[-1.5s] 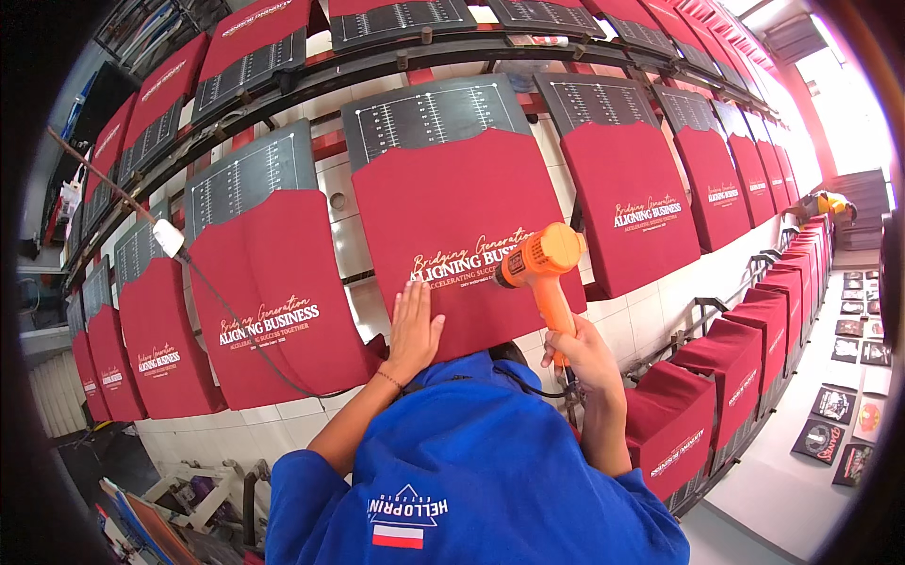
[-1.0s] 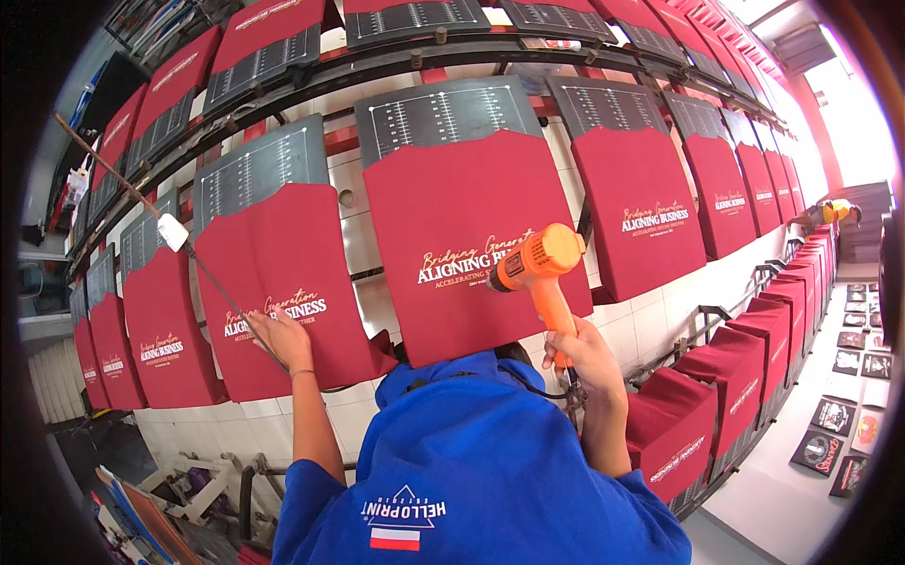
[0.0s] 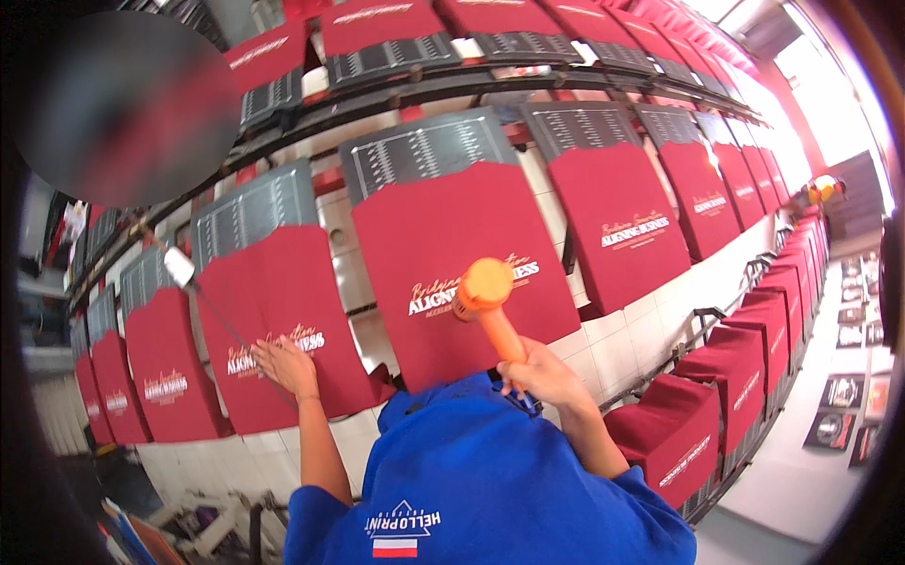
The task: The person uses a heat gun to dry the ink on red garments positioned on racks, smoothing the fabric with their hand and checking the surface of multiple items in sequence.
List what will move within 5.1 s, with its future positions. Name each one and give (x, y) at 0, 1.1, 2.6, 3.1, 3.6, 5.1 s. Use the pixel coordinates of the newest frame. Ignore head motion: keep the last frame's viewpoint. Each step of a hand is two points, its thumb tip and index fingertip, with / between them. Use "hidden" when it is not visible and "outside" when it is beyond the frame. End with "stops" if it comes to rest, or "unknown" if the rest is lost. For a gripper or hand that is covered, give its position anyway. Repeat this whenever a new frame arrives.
orange heat gun: (486, 299) (598, 272) (648, 215) (646, 214) stops
power cord with white plug socket: (180, 267) (200, 259) hidden outside outside (303, 247)
left hand: (282, 338)/(256, 342) (359, 342)/(358, 342) outside outside unknown
right hand: (498, 364)/(500, 360) (597, 326)/(592, 328) (679, 246)/(665, 242) (678, 244)/(664, 239) (677, 236)/(663, 233) (671, 244)/(660, 239)

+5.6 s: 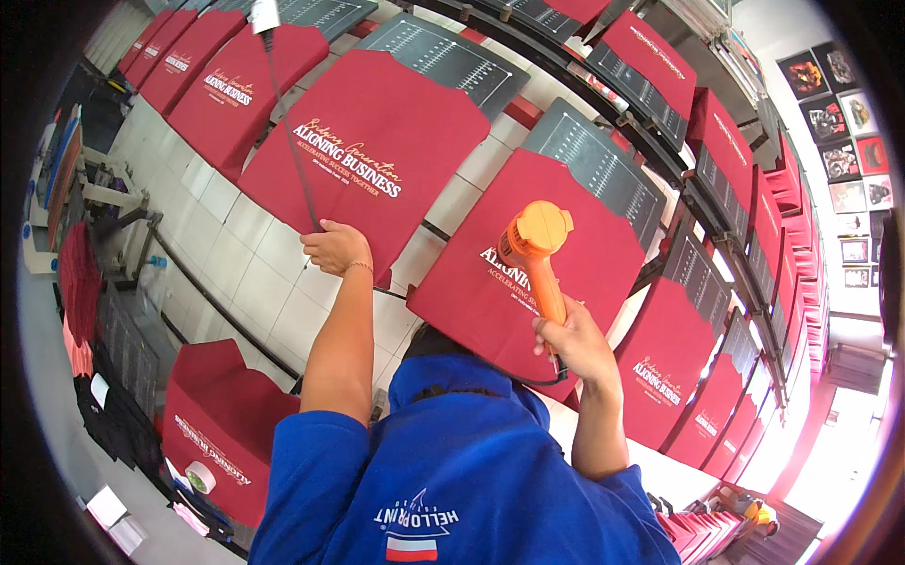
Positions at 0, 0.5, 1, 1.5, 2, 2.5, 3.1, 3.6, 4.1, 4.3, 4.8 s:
orange heat gun: (536, 249) (540, 255) (554, 261) (555, 266) (564, 274) (575, 279) (581, 290) (591, 292) (591, 297) (597, 299) (604, 307)
power cord with white plug socket: (266, 16) (295, 11) (264, 18) (280, 13) (284, 12) (265, 20) (277, 14) (280, 12) (263, 19) stops
right hand: (537, 321)/(535, 305) (542, 323)/(540, 307) (549, 330)/(548, 313) (552, 335)/(551, 318) (561, 340)/(559, 326) (567, 346)/(566, 330) (573, 354)/(571, 338) (579, 352)/(578, 340) (579, 361)/(577, 344) (582, 361)/(581, 345) (588, 366)/(588, 353)

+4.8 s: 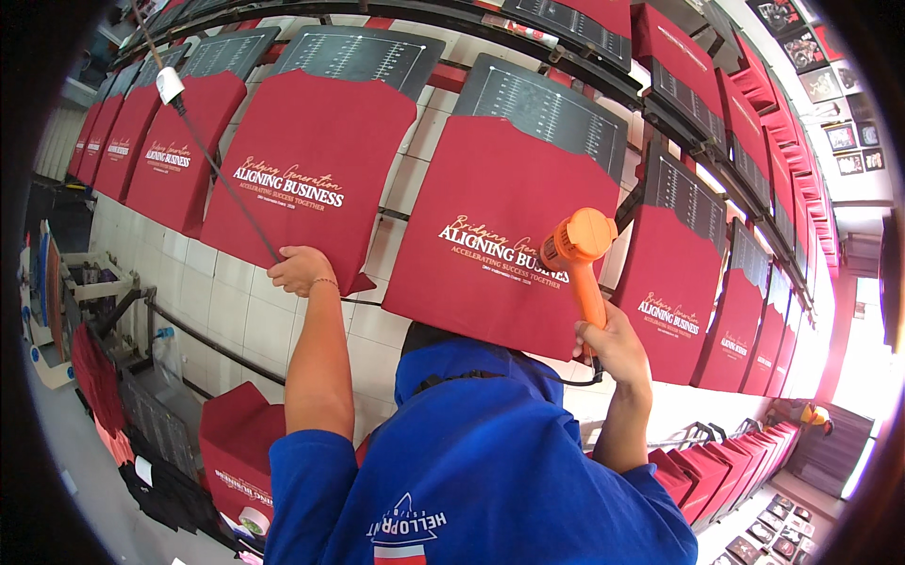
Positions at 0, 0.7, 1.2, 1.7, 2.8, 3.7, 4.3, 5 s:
orange heat gun: (580, 256) (590, 260) (594, 264) (604, 271) (621, 279) (620, 290) (582, 291) (563, 282)
power cord with white plug socket: (170, 86) (172, 83) (161, 100) (227, 64) (319, 58) stops
left hand: (282, 250)/(278, 272) (280, 250)/(277, 272) (283, 275)/(274, 269) (423, 326)/(426, 331) (474, 219)/(470, 185) (473, 264)/(474, 225) (454, 281)/(453, 241) (266, 193)/(240, 193)
right hand: (577, 323)/(576, 309) (585, 327)/(583, 311) (590, 331)/(588, 319) (592, 335)/(590, 326) (591, 333)/(591, 324) (592, 342)/(591, 332) (562, 357)/(560, 348) (550, 352)/(548, 342)

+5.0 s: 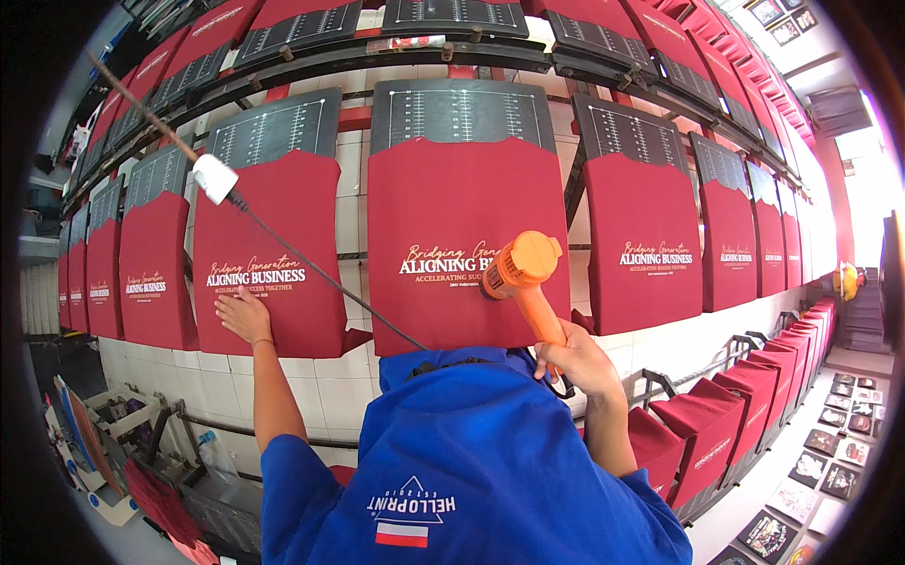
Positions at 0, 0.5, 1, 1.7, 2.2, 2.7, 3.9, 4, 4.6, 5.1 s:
orange heat gun: (525, 275) (511, 273) (494, 271) (473, 269) (629, 262) (691, 256) (666, 250) (664, 249) (669, 247) (675, 242)
power cord with white plug socket: (215, 178) (215, 178) (215, 178) (209, 190) (364, 191) (695, 246) (538, 211) (535, 216) (539, 212) (550, 205)
left hand: (241, 287)/(220, 295) (276, 281)/(251, 281) (264, 284)/(240, 286) (280, 275)/(295, 258) (429, 297)/(447, 308) (619, 314)/(619, 326) (513, 301)/(509, 310) stops
right hand: (534, 345)/(531, 336) (522, 343)/(520, 333) (510, 342)/(508, 331) (498, 343)/(497, 330) (637, 320)/(630, 310) (705, 302)/(697, 295) (690, 289)/(679, 283) (689, 289)/(678, 283) (693, 288)/(680, 280) (696, 287)/(685, 279)

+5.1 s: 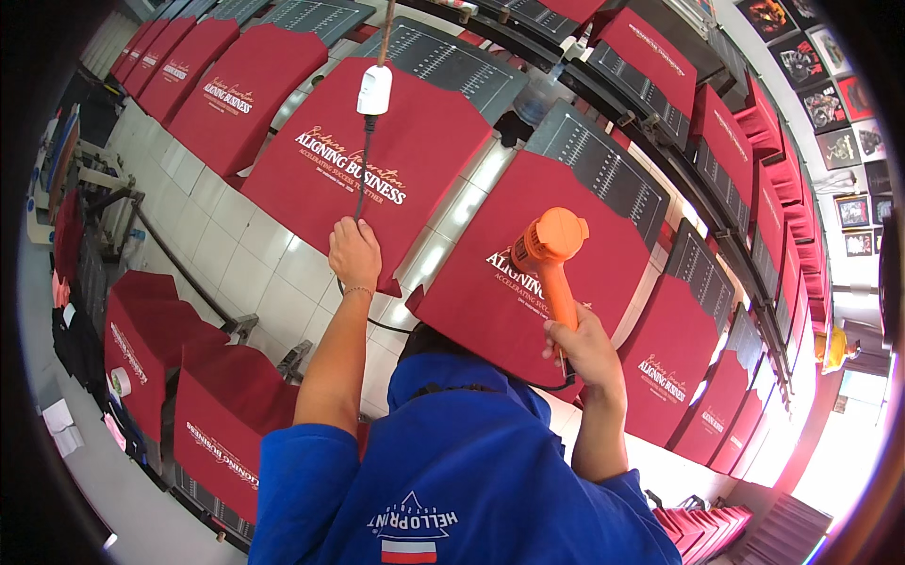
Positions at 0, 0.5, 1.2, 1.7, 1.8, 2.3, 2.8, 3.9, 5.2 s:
orange heat gun: (550, 254) (557, 261) (563, 272) (574, 278) (577, 280) (579, 287) (588, 288) (604, 308) (619, 324)
power cord with white plug socket: (375, 92) (381, 92) (379, 93) (379, 91) (381, 91) (379, 92) (380, 91) (585, 152) (593, 122)
left hand: (361, 221)/(353, 229) (361, 221)/(354, 229) (361, 221)/(353, 229) (361, 221)/(353, 228) (361, 221)/(353, 228) (360, 221)/(351, 227) (359, 221)/(351, 227) (463, 307)/(468, 322) (516, 280)/(530, 246)
right hand: (547, 325)/(545, 314) (557, 330)/(554, 321) (562, 339)/(559, 328) (569, 345)/(567, 332) (571, 347)/(569, 333) (576, 352)/(573, 338) (580, 354)/(578, 344) (589, 367)/(586, 361) (587, 368)/(584, 367)

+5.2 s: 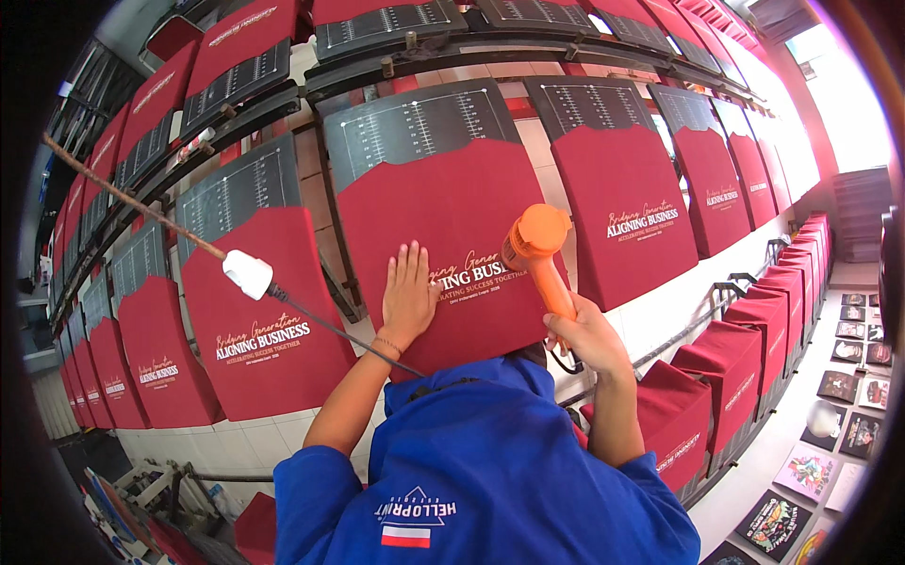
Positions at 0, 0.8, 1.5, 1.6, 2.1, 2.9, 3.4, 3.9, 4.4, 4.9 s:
orange heat gun: (537, 250) (556, 252) (572, 239) (571, 240) (571, 241) (531, 262) (533, 280) (518, 284) (499, 288) (477, 293)
left hand: (439, 283)/(422, 250) (436, 276)/(417, 243) (423, 243)/(401, 214) (429, 255)/(409, 224) (437, 329)/(421, 293) (422, 267)/(401, 237) (438, 307)/(419, 272) (302, 324)/(276, 312) (244, 338)/(225, 345) (281, 332)/(255, 328)
right hand: (544, 315)/(544, 311) (559, 314)/(556, 306) (565, 301)/(564, 299) (566, 300)/(565, 298) (568, 301)/(567, 299) (543, 325)/(541, 322) (541, 347)/(540, 340) (530, 351)/(528, 344) (513, 357)/(511, 348) (501, 361)/(498, 350)

